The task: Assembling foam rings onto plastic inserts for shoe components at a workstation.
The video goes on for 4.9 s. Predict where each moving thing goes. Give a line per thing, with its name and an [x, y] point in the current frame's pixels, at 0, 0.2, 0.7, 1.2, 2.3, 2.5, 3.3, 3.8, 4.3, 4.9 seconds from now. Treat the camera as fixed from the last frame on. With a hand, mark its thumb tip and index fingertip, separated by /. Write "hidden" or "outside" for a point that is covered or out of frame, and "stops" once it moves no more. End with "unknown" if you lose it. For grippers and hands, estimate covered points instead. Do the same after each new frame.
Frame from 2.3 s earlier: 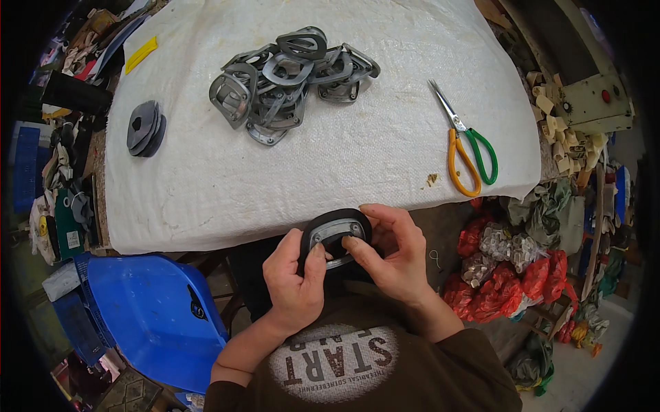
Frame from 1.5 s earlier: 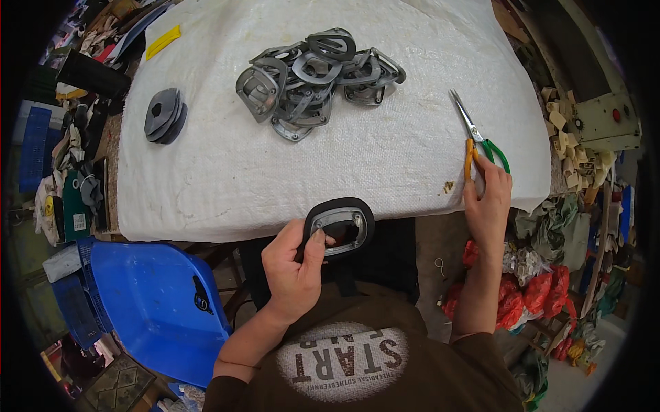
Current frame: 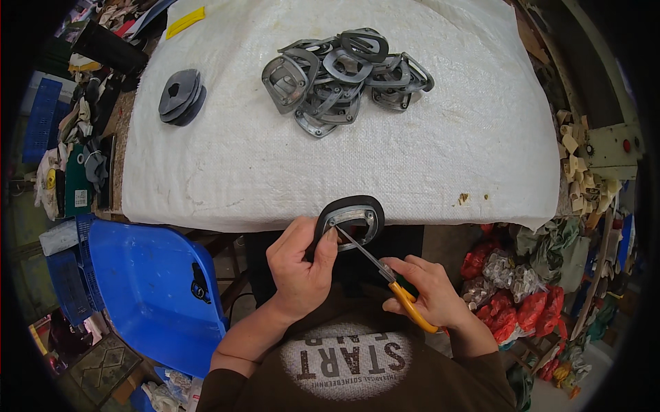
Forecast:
grey plastic insert with black foam ring: [351, 225] [351, 224] [344, 224] [364, 231] [368, 237] [365, 234] [375, 236] [387, 236] [378, 245] [384, 240]
scissors with yellow and green handles: [392, 279] [392, 279] [477, 173] [490, 161] stops
left hand: [332, 232]/[330, 230] [331, 230]/[332, 232] [323, 226]/[328, 230] [344, 233]/[346, 238] [353, 239]/[356, 240] [350, 234]/[354, 236] [360, 239]/[360, 238] [365, 241]/[371, 221] [359, 242]/[374, 209] [356, 238]/[365, 200]
right hand: [380, 308]/[385, 261] [380, 307]/[386, 263] [467, 205]/[485, 177] [379, 243]/[393, 199] [381, 231]/[393, 211] [384, 228]/[388, 205] [382, 223]/[392, 201] [403, 220]/[416, 200] [395, 225]/[417, 197] [400, 222]/[423, 186]

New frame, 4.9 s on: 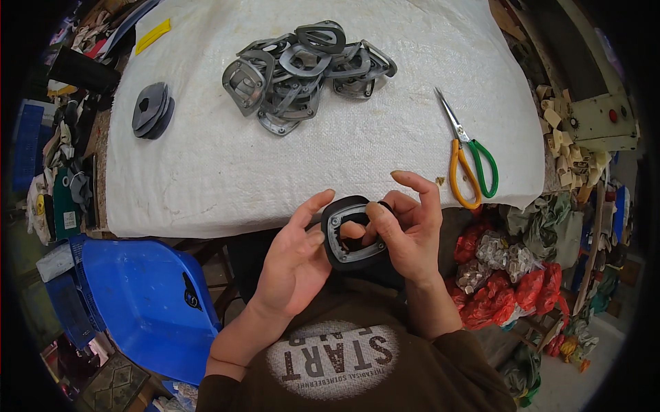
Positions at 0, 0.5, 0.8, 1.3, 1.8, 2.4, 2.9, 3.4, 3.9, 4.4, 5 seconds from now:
grey plastic insert with black foam ring: [355, 233] [349, 236] [354, 226] [353, 227] [339, 220] [335, 217] [330, 213] [335, 216] stops
left hand: [322, 233]/[333, 194] [339, 235]/[324, 201] [339, 224]/[337, 213] [338, 224]/[342, 227] [327, 218]/[330, 223] [319, 212]/[320, 222] [317, 208]/[318, 214] [322, 213]/[320, 223] [323, 213]/[319, 222] [324, 213]/[321, 222] [328, 213]/[326, 220]
right hand: [371, 212]/[392, 173] [369, 217]/[394, 180] [387, 218]/[391, 172] [390, 222]/[377, 177] [362, 266]/[360, 226] [359, 268]/[352, 257] [380, 232]/[391, 199] [353, 235]/[360, 198] [360, 228]/[363, 188] [363, 220]/[368, 180] [364, 216]/[372, 181]

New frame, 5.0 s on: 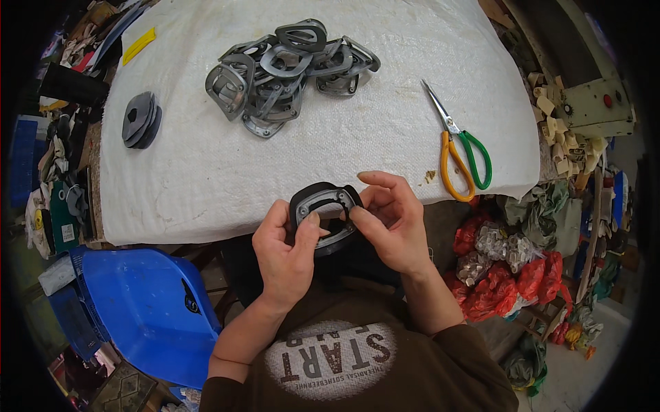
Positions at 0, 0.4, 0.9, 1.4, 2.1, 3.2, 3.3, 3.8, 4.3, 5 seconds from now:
grey plastic insert with black foam ring: [325, 218] [341, 215] [338, 216] [341, 221] [340, 224] [325, 238] [327, 238] [326, 228] [297, 213] [323, 225]
left hand: [315, 213]/[315, 220] [321, 218]/[323, 217] [315, 221]/[323, 220] [323, 221]/[328, 224] [316, 213]/[328, 219] [315, 230]/[318, 226] [318, 232]/[320, 227] [304, 225]/[313, 223] [276, 212]/[286, 205] [301, 221]/[317, 218]
right hand: [353, 215]/[360, 179] [363, 206]/[376, 183] [362, 209]/[381, 182] [352, 214]/[366, 188] [377, 199]/[365, 178] [358, 226]/[358, 224] [356, 229]/[362, 227] [382, 201]/[369, 194] [389, 209]/[378, 214] [359, 232]/[353, 233]

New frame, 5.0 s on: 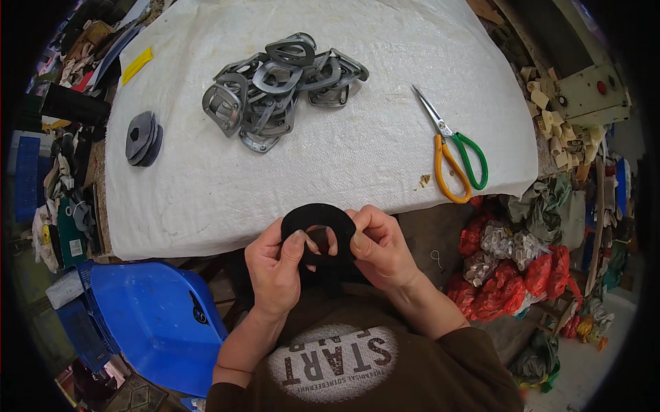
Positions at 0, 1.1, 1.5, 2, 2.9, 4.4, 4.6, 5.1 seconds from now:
grey plastic insert with black foam ring: [320, 235] [324, 239] [325, 253] [323, 249] [323, 243] [328, 247] [325, 243] [322, 250]
left hand: [298, 232]/[314, 228] [307, 236]/[316, 228] [310, 246]/[319, 236] [309, 240]/[316, 226] [315, 238]/[316, 223] [327, 248]/[331, 232] [329, 245]/[320, 222] [316, 249]/[315, 239]

